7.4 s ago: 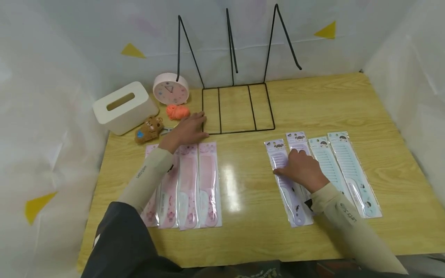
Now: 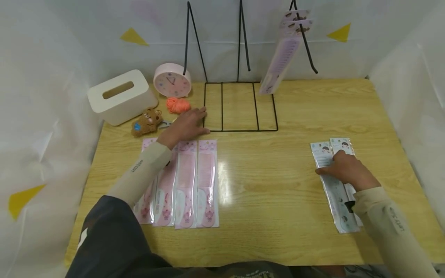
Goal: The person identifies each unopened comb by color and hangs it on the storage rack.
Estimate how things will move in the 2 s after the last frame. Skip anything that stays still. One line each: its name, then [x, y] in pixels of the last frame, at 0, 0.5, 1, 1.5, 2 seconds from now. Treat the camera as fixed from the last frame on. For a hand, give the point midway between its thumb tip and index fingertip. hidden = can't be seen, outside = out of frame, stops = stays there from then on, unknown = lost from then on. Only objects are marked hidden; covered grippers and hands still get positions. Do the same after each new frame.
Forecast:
light blue comb in clear packet: [334, 187] [322, 193] [316, 195] [289, 163] [255, 119]
right hand: [329, 168] [317, 172] [308, 169] [281, 146] [261, 107]

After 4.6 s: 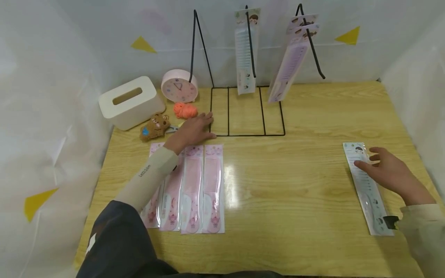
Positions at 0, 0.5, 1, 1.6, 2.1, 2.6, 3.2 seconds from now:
light blue comb in clear packet: [367, 188] [366, 189] [334, 175] [289, 157] [267, 126] [256, 116] [245, 72]

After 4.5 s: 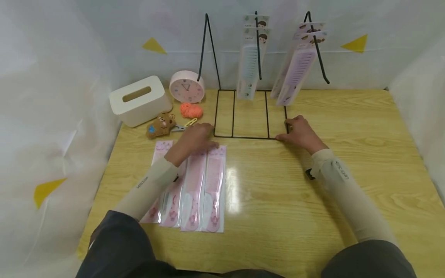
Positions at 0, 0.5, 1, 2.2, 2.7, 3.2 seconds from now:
pink comb in clear packet: [213, 188] [213, 188] [215, 189] [201, 127] [207, 111] [212, 66]

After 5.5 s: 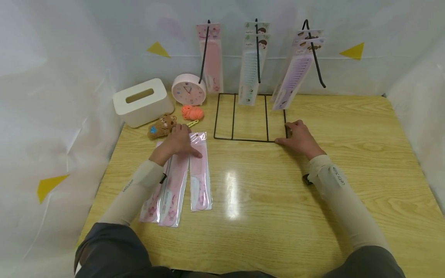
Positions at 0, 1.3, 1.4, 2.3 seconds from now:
pink comb in clear packet: [200, 171] [197, 129] [199, 127] [214, 68]
left hand: [198, 143] [197, 102] [198, 99] [211, 48]

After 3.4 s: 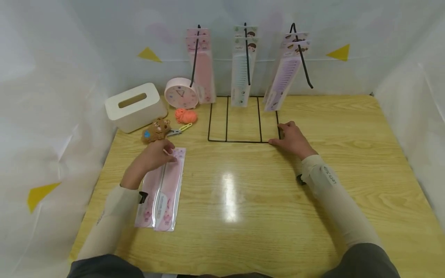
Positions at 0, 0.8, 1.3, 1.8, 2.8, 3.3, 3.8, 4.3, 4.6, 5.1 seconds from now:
pink comb in clear packet: [171, 189] [172, 188] [173, 188] [177, 187] [190, 141] [192, 126] [194, 118] [198, 99] [200, 81] [202, 78]
left hand: [177, 153] [177, 170] [176, 169] [181, 174] [188, 128] [190, 115] [192, 107] [197, 88] [200, 76] [183, 107]

